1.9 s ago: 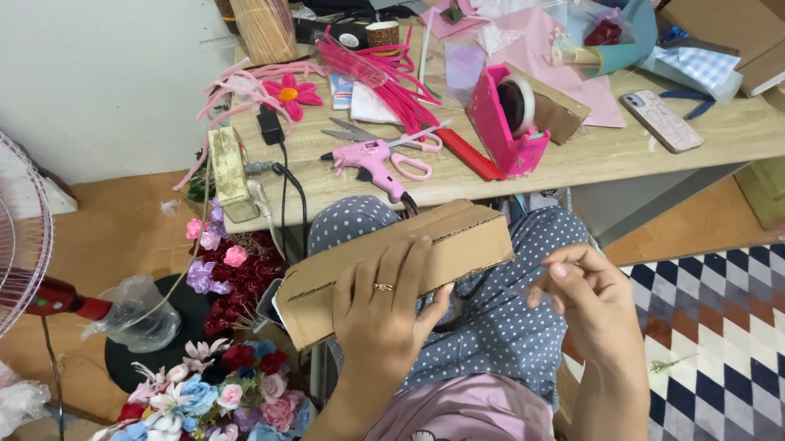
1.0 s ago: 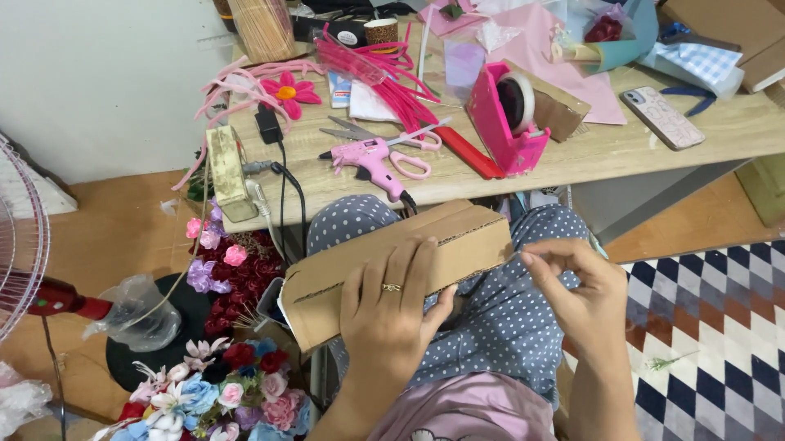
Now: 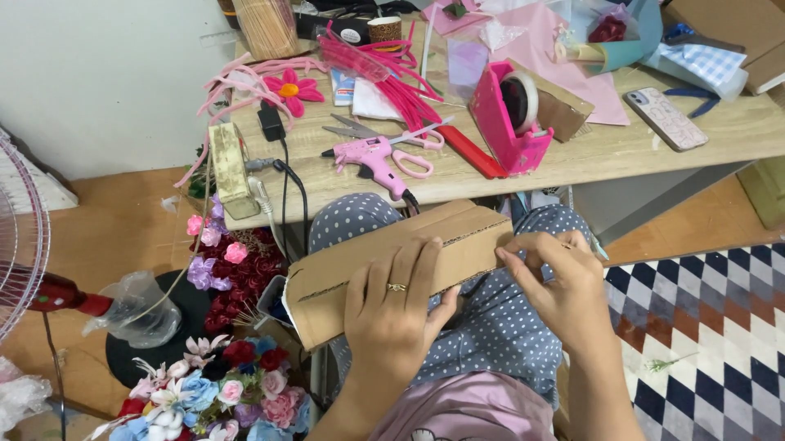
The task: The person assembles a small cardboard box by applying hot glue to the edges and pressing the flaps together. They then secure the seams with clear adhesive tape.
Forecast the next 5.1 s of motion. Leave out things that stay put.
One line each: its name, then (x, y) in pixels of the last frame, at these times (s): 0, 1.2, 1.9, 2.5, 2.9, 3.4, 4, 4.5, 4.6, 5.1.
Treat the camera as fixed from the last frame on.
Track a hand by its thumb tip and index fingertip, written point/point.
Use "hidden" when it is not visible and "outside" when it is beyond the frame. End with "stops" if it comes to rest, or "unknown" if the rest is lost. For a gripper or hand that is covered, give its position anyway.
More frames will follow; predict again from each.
brown cardboard box with white foam insert: (397, 269) (389, 264) (393, 279) (400, 295) (401, 301) (403, 304) (401, 305) (403, 307) stops
strip of clear tape: (498, 246) (490, 236) (480, 230) (467, 254) (473, 263) (477, 267) (477, 274) hidden hidden hidden
left hand: (448, 282)/(430, 238) (434, 272)/(410, 226) (434, 276)/(399, 235) (423, 267)/(395, 248) (429, 273)/(399, 252) (419, 263)/(404, 257) (415, 254)/(406, 269) (412, 256)/(404, 273) (413, 256)/(404, 274) (406, 260)/(402, 268)
right hand: (500, 261)/(507, 251) (495, 261)/(494, 243) (486, 253)/(490, 249) (464, 254)/(466, 255) (467, 261)/(471, 273) (474, 267)/(479, 278) (479, 305)/(486, 311) (534, 196)/(537, 186) (548, 151)/(555, 143) (525, 126)/(536, 135)

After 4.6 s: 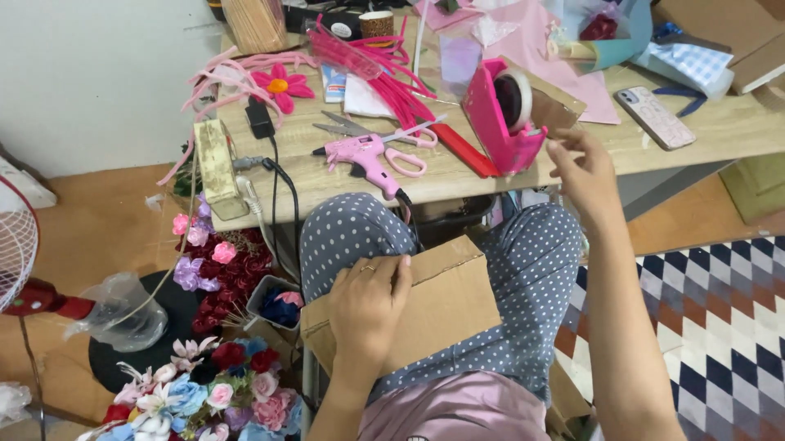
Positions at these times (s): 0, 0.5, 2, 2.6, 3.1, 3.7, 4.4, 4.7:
brown cardboard box with white foam insert: (401, 307) (406, 306) (404, 307) (406, 311) (406, 311) (406, 309) (378, 287) (330, 230)
strip of clear tape: hidden (524, 119) (515, 151) (516, 159) (520, 154) (532, 143) (545, 196) (539, 216)
left hand: (410, 255)/(402, 273) (404, 258)/(400, 266) (400, 260)/(399, 267) (402, 262)/(401, 269) (402, 262)/(401, 269) (401, 260)/(400, 269) (368, 257)/(363, 247) (350, 214)/(321, 191)
right hand: (545, 147)/(552, 139) (522, 122)/(533, 131) (531, 185)/(538, 194) (527, 173)/(531, 176) (523, 159)/(535, 167) (538, 162)/(544, 161) (560, 203)/(563, 210) (546, 218)/(553, 230)

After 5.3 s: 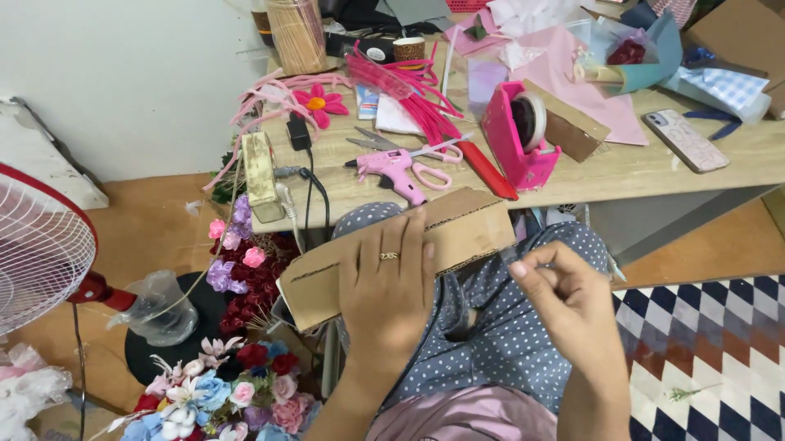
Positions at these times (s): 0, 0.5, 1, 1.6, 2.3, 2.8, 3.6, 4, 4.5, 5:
brown cardboard box with white foam insert: (396, 255) (403, 261) (413, 267) (417, 268) (416, 268) (415, 268) (406, 253) (400, 252) (397, 251) (392, 251)
strip of clear tape: (508, 254) (489, 254) (486, 256) (503, 256) (486, 260) (475, 260) (467, 263) (458, 266) (451, 259) (444, 251)
left hand: (428, 240)/(416, 206) (465, 264)/(419, 216) (456, 281)/(443, 231) (454, 272)/(462, 232) (464, 279)/(486, 236) (462, 276)/(469, 227) (451, 259)/(449, 204) (445, 259)/(440, 201) (441, 258)/(443, 207) (433, 254)/(433, 207)
right hand: (522, 269)/(523, 274) (500, 268)/(501, 276) (499, 276)/(503, 286) (517, 281)/(517, 286) (487, 281)/(490, 291) (484, 276)/(492, 291) (487, 293)/(536, 226) (473, 287)/(530, 217) (463, 279)/(492, 219) (455, 275)/(487, 218)

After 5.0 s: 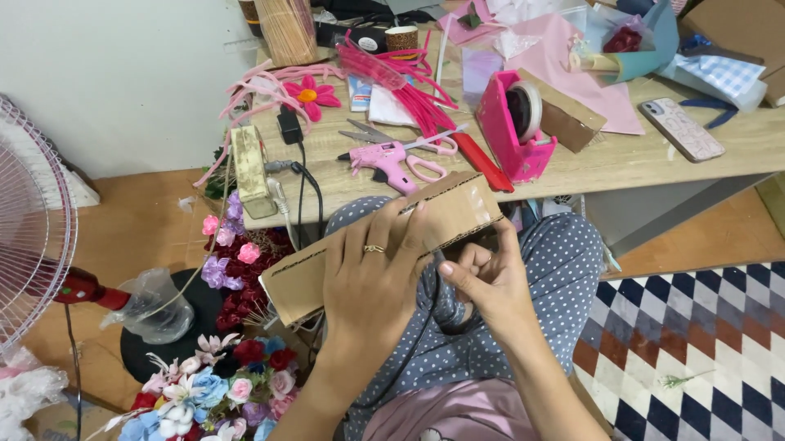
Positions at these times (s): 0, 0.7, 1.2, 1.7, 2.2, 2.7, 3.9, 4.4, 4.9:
left hand: (425, 250)/(423, 202) (428, 250)/(415, 197) (447, 257)/(413, 201) (447, 256)/(412, 203) (443, 259)/(410, 203) (429, 250)/(415, 202) (428, 234)/(421, 220) (402, 223)/(415, 194) (407, 220)/(415, 197)
right hand: (448, 270)/(479, 211) (440, 259)/(478, 207) (445, 260)/(473, 210) (443, 259)/(471, 215) (447, 258)/(469, 226) (446, 264)/(460, 239) (449, 272)/(447, 254) (472, 274)/(463, 269) (471, 276)/(464, 271)

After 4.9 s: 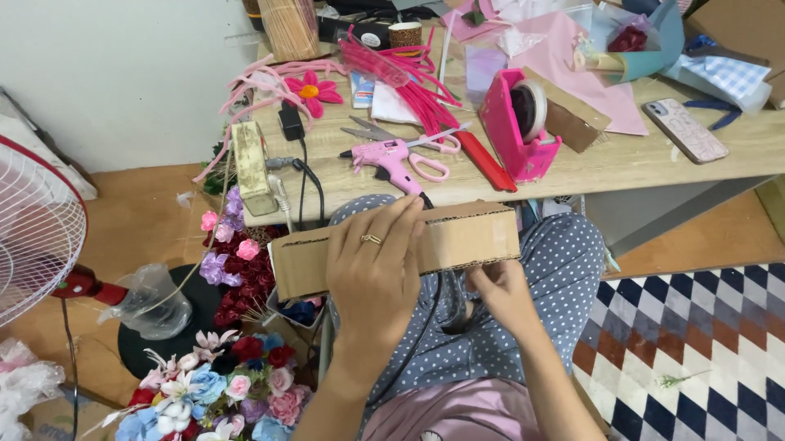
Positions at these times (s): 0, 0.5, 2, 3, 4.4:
brown cardboard box with white foam insert: (396, 249) (391, 248) (392, 248) (394, 252) (434, 214)
left hand: (414, 218)/(423, 194) (399, 220)/(409, 194) (380, 236)/(414, 224) (397, 227)/(415, 193) (431, 309)/(389, 242)
right hand: (475, 275)/(468, 270) (473, 273)/(465, 262) (467, 272)/(462, 263) (468, 274)/(462, 262) (501, 293)/(496, 297)

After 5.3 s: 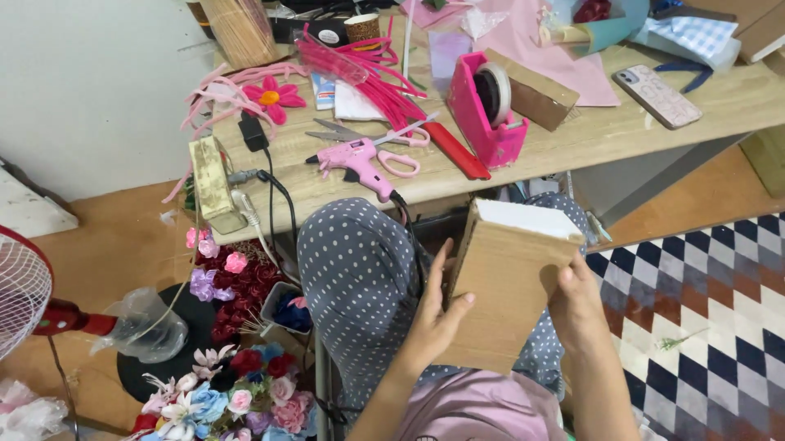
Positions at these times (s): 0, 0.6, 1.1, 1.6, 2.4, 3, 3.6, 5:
brown cardboard box with white foam insert: (508, 283) (509, 298) (509, 296) (495, 306) (494, 286) (486, 306) (485, 313) (479, 313)
strip of clear tape: hidden hidden hidden hidden (513, 111) (519, 119) (517, 149) (498, 196)
left hand: (471, 300)/(451, 245) (512, 310)/(482, 243) (516, 304)/(486, 256) (496, 261)/(471, 240) (492, 297)/(457, 240) (464, 254)/(453, 255) (459, 260)/(476, 244) (460, 236)/(464, 249)
right hand: (564, 276)/(544, 246) (537, 312)/(543, 245) (542, 298)/(540, 245) (526, 257)/(520, 231) (518, 114)/(527, 127) (528, 116)/(532, 122) (532, 157)/(537, 161) (513, 203)/(515, 201)

